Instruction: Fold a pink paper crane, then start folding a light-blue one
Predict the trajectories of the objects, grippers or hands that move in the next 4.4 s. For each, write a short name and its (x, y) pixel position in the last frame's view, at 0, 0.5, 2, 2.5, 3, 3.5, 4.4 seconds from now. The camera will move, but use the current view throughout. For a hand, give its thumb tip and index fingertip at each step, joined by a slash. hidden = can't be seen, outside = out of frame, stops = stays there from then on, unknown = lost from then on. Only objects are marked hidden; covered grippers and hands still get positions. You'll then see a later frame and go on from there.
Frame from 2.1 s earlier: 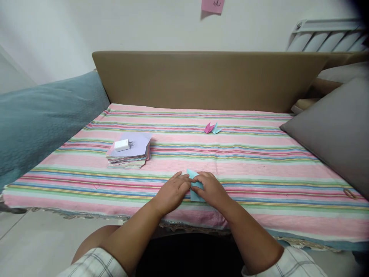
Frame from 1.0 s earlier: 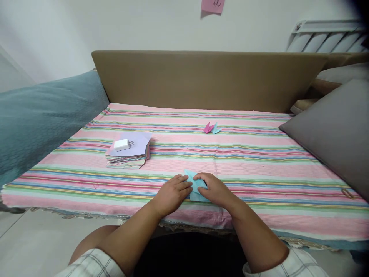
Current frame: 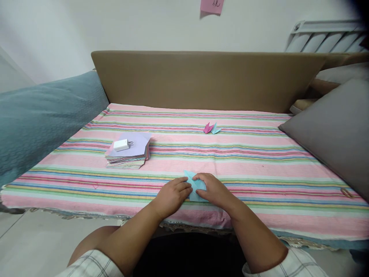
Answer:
left hand: (190, 193)/(194, 190) (191, 195)/(195, 192) (193, 208)/(196, 194) (192, 202)/(196, 193) (192, 202)/(197, 193) (194, 204)/(199, 193) (194, 205)/(201, 196)
right hand: (199, 190)/(192, 179) (199, 191)/(192, 179) (200, 182)/(193, 181) (201, 182)/(194, 181) (201, 182)/(193, 180) (201, 183)/(193, 180) (202, 186)/(194, 181)

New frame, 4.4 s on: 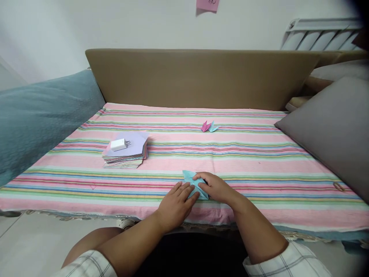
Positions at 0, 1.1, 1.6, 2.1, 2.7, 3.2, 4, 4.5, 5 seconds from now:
left hand: (192, 203)/(199, 194) (197, 209)/(204, 197) (194, 204)/(200, 194) (185, 187)/(184, 185) (187, 187)/(184, 184) (186, 187)/(184, 181) (187, 184)/(182, 177) stops
right hand: (200, 184)/(192, 179) (200, 184)/(192, 179) (201, 185)/(192, 177) (200, 185)/(192, 179) (197, 185)/(191, 182) (195, 186)/(191, 182) (194, 188)/(190, 182) stops

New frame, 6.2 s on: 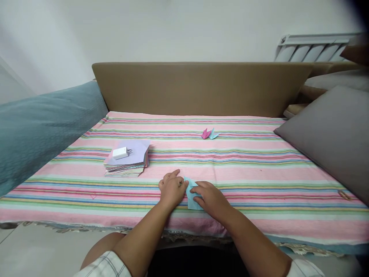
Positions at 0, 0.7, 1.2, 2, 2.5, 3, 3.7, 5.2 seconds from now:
left hand: (187, 182)/(184, 189) (185, 182)/(183, 187) (191, 199)/(195, 201) (197, 210)/(201, 201) (190, 203)/(195, 198) (198, 208)/(199, 196) (185, 197)/(193, 196) (190, 194)/(188, 197)
right hand: (196, 198)/(190, 193) (197, 199)/(189, 190) (198, 194)/(192, 190) (200, 192)/(191, 182) (205, 189)/(196, 184) (207, 191)/(195, 187) (202, 197)/(197, 194) (203, 186)/(205, 191)

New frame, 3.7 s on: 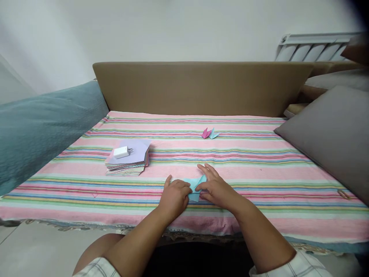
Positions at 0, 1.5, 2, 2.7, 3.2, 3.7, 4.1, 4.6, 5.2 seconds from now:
left hand: (185, 195)/(193, 194) (190, 192)/(188, 195) (189, 194)/(187, 196) (189, 193)/(184, 195) (188, 194)/(181, 194) (184, 196)/(187, 189) (189, 195)/(188, 185) (195, 213)/(196, 199) (194, 224)/(194, 200)
right hand: (202, 196)/(197, 192) (202, 185)/(205, 190) (200, 188)/(195, 182) (197, 188)/(199, 191) (197, 190)/(199, 191) stops

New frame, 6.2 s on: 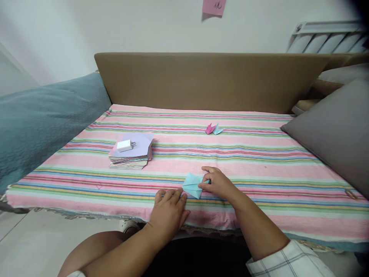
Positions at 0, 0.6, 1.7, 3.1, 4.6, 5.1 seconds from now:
left hand: (189, 209)/(188, 196) (204, 213)/(203, 191) (201, 211)/(199, 193) (202, 211)/(203, 189) (202, 210)/(203, 189) unknown
right hand: (199, 186)/(202, 186) (201, 185)/(201, 186) (204, 196)/(199, 186) (206, 182)/(207, 183) (207, 178)/(211, 186) (209, 177)/(209, 182)

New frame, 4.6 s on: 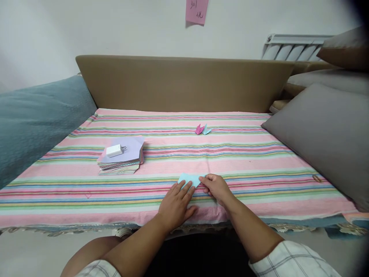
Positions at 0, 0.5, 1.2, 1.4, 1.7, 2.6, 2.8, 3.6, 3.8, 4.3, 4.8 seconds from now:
right hand: (199, 176)/(203, 184) (201, 176)/(202, 181) (204, 173)/(204, 176) (200, 175)/(200, 178) (196, 176)/(199, 179) (194, 176)/(196, 179) (194, 176)/(196, 180) (196, 177)/(198, 176) (197, 184)/(200, 183) (198, 181)/(202, 187) (198, 179)/(204, 186)

